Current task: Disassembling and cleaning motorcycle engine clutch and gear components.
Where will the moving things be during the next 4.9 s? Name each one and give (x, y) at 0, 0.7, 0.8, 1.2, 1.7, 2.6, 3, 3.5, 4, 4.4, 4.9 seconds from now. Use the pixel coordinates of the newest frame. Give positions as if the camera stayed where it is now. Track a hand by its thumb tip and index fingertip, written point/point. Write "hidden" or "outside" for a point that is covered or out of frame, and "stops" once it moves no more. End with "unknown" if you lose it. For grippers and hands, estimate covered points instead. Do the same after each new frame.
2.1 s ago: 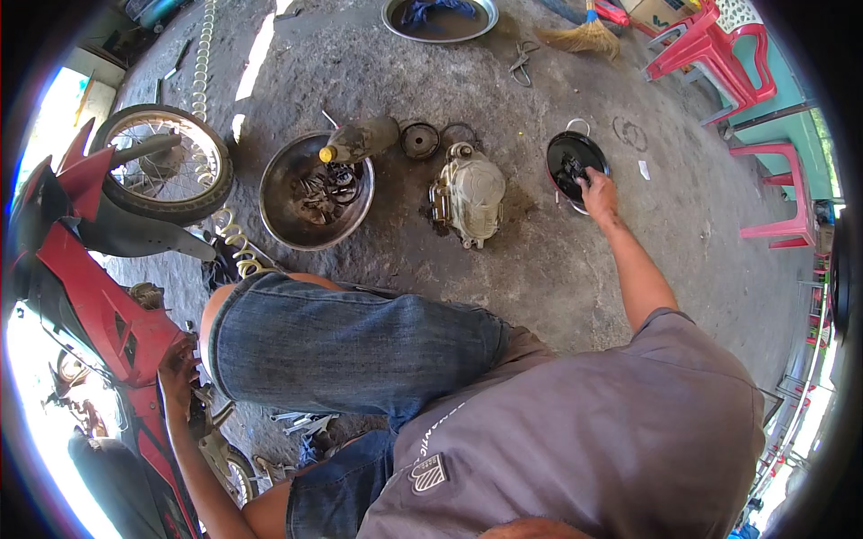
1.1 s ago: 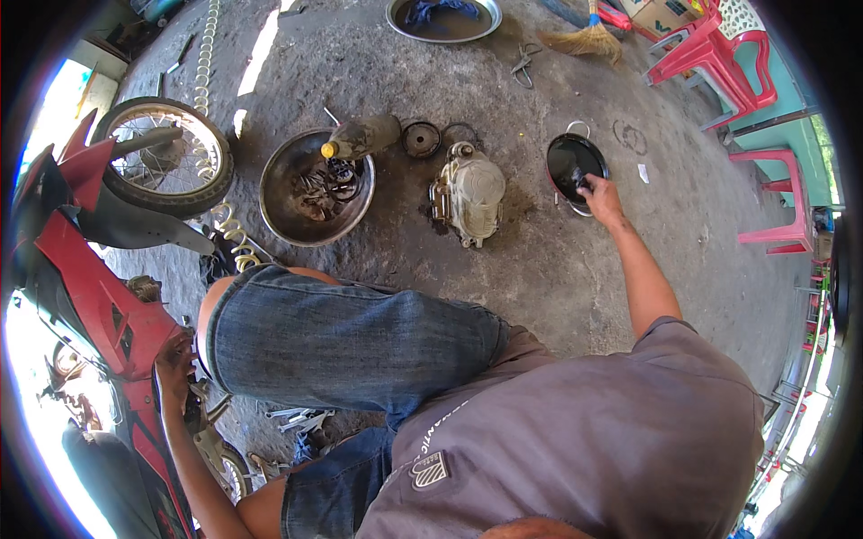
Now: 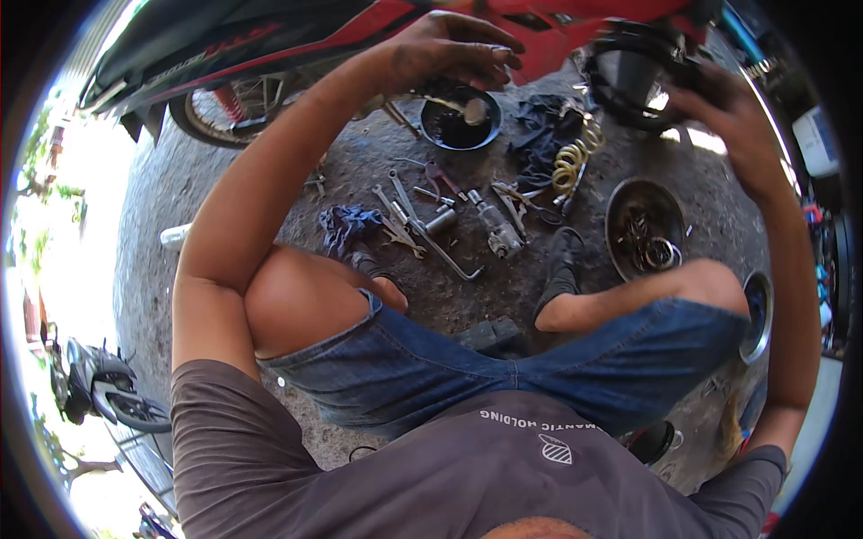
stack of dark clutch plates: (641, 75) (430, 54) (429, 59) (436, 68) (425, 68) (456, 49) (480, 49) (482, 82) (464, 84) stops
red-handled locking pliers: (444, 182) (444, 182) (446, 180) (442, 206) stops
left hand: (503, 58)/(516, 52) (432, 192)/(442, 174) (442, 190)/(446, 171) (435, 215)/(432, 209) (422, 87)/(411, 84) (415, 103)/(407, 103) (420, 111)/(414, 110) (422, 103)/(415, 103) (422, 100)/(416, 103) (421, 99)/(416, 102) (417, 99)/(409, 100)
right hand: (684, 100)/(674, 73) (446, 58)/(450, 44) (448, 62)/(451, 50) (452, 73)/(456, 58) (436, 73)/(443, 60) (464, 50)/(471, 39) (490, 40)/(477, 19) (484, 68)/(460, 55) (471, 71)/(450, 58) (466, 68)/(445, 57) (468, 71)/(444, 54)

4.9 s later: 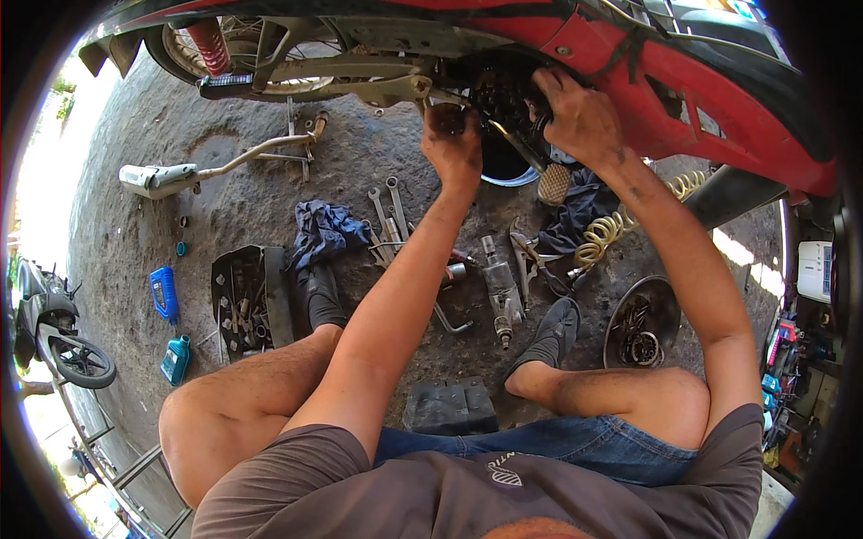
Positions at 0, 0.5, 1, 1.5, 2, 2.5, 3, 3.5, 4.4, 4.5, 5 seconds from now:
stack of dark clutch plates: (542, 127) (539, 128) (538, 128) (539, 128) (560, 143) (564, 146) (641, 227) (663, 350) (681, 383) (683, 382) (653, 367)
left hand: (471, 110)/(458, 107) (490, 126)/(476, 119) (498, 127)/(482, 121) (493, 120)/(483, 119) (485, 118)/(474, 107) (500, 132)/(488, 113) (441, 138)/(437, 128) (442, 154)/(440, 148) (474, 150)/(467, 143) (474, 149)/(467, 141) (483, 158)/(478, 150)
right hand: (558, 110)/(538, 73) (558, 113)/(540, 78) (559, 114)/(536, 77) (554, 115)/(534, 82) (557, 115)/(528, 91) (566, 111)/(535, 89) (632, 188)/(630, 166) (673, 339)/(673, 326) (694, 371)/(694, 367) (697, 372)/(696, 368) (671, 360)/(669, 359)

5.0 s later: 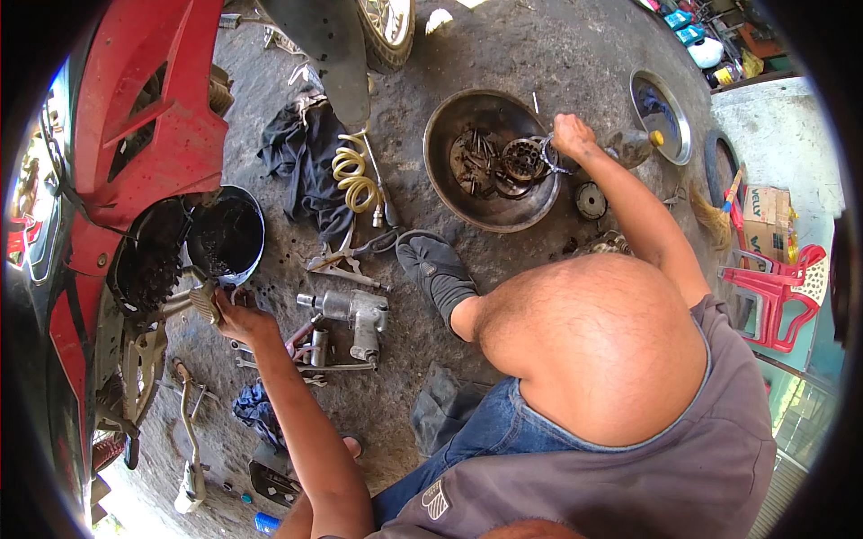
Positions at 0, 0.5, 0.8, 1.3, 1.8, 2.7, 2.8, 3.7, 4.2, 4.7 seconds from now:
stack of dark clutch plates: (558, 155) (556, 159) (562, 157) (427, 180) (357, 249) (342, 254) (340, 255) (209, 253) stops
thin metal clutch ring: hidden hidden (547, 133) (344, 192) (298, 257) (288, 260) (285, 261) (177, 284) (176, 280) (168, 281)
left hand: (216, 291)/(213, 284) (218, 293)/(217, 287) (224, 287)/(222, 282) (297, 252)/(309, 240) (277, 280)/(265, 263) (272, 284)/(255, 274) (271, 285)/(254, 278) (178, 310)/(170, 310) (177, 303)/(170, 305) (166, 301)/(163, 304)
right hand: (562, 131)/(562, 130) (562, 140)/(562, 132) (564, 136)/(567, 125) (368, 160)/(373, 155) (358, 238)/(322, 244) (337, 242)/(314, 251) (332, 237)/(307, 246) (181, 261)/(174, 244) stops

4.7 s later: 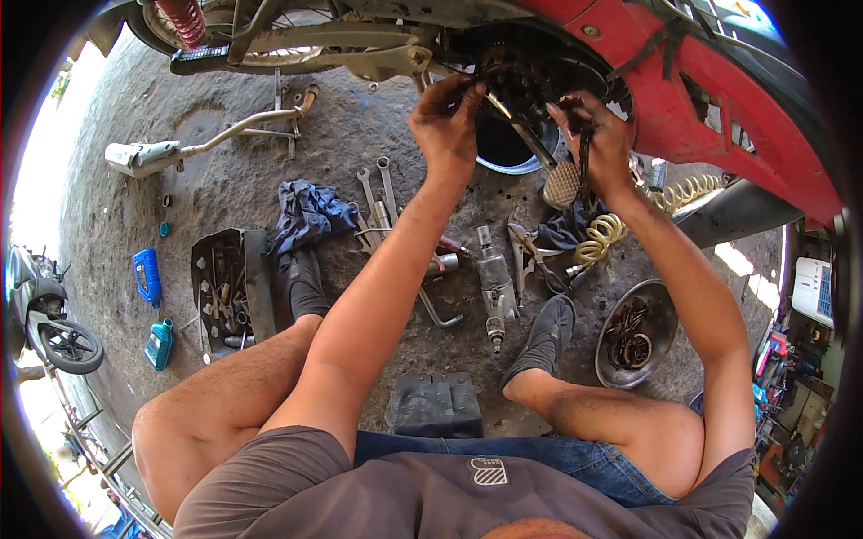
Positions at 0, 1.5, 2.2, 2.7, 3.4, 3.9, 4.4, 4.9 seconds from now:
stack of dark clutch plates: (584, 155) (692, 255) (622, 368) (635, 357) (633, 358) (640, 366) (670, 351) (650, 330)
thin metal clutch ring: (515, 94) (679, 220) (652, 190) (658, 192) (653, 186) (650, 186) hidden hidden
bronze toothed clutch plates: hidden hidden hidden hidden hidden (630, 347) (666, 331) (637, 299)
left hand: (481, 89)/(468, 82) (634, 215)/(651, 201) (642, 206)/(649, 195) (645, 210)/(655, 194) (640, 207)/(648, 197) (639, 206)/(647, 194) (623, 258)/(628, 245) (622, 284)/(627, 282)
right hand: (555, 111)/(564, 105) (690, 216)/(699, 205) (628, 358)/(636, 351) (651, 352)/(652, 339) (642, 351)/(651, 345) (647, 357)/(658, 350) (678, 335)/(682, 333) (659, 305)/(654, 295)

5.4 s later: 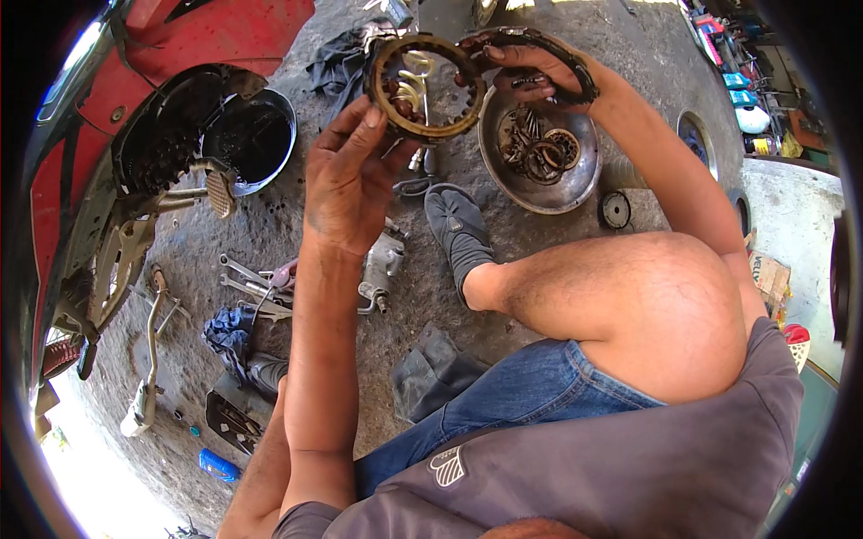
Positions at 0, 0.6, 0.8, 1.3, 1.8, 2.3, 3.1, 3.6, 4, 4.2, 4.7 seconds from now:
stack of dark clutch plates: (546, 61) (523, 86) (522, 88) (524, 93) (513, 126) (502, 130) (543, 117) (574, 102) (558, 132) (537, 141) (528, 144)
bronze toothed clutch plates: (426, 88) (424, 111) (427, 110) (434, 112) (430, 118) (435, 123) (493, 99) (519, 88) (494, 120) (493, 126) (485, 134)
dark steel clutch rings: hidden hidden hidden hidden hidden hidden (433, 116) (498, 171) (458, 159) hidden hidden
left hand: (372, 117)/(381, 98) (366, 131)/(379, 112) (369, 132)/(382, 112) (387, 145)/(388, 114) (385, 150)/(386, 125) (383, 148)/(388, 126) (408, 135)/(406, 124) (489, 168)/(479, 161) (444, 134)/(468, 123) (462, 148)/(470, 131) (451, 150)/(461, 134)
right hand: (489, 54)/(479, 59) (473, 76)/(469, 86) (475, 77)/(468, 85) (478, 80)/(472, 85) (481, 91)/(472, 90) (471, 100)/(471, 93) (531, 85)/(520, 85) (561, 81)/(545, 82) (527, 106)/(520, 113) (521, 112)/(513, 118) (511, 121)/(505, 122)

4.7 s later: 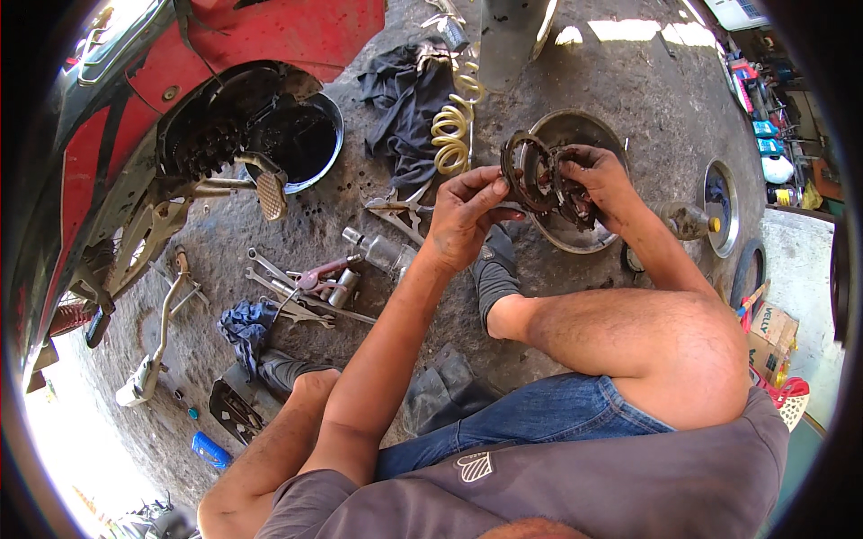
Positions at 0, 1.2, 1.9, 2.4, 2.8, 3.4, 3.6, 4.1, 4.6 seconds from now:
stack of dark clutch plates: (569, 186) (571, 183) (566, 186) (580, 180) (586, 173) (576, 181) (565, 179) (570, 178) (559, 185)
bronze toothed clutch plates: (531, 172) (531, 171) (528, 171) (546, 153) (554, 143) (535, 159) (526, 162) stops
dark steel clutch rings: hidden (470, 177) (457, 180) (483, 163) (450, 178) (474, 190) (465, 187) (469, 179) (468, 178)
left hand: (500, 185)/(510, 170) (492, 184)/(494, 163) (493, 182)/(488, 170) (467, 164)/(461, 161) (461, 172)/(448, 172) (501, 170)/(499, 167) (498, 172)/(491, 169) (473, 159)/(471, 152) (482, 165)/(477, 164)
right hand: (556, 162)/(550, 162) (560, 162)/(556, 156) (560, 162)/(557, 156) (575, 149)/(570, 149) (585, 140)/(578, 140) (569, 153)/(561, 151) (562, 153)/(556, 153) (568, 148)/(562, 152) (564, 154)/(557, 155)

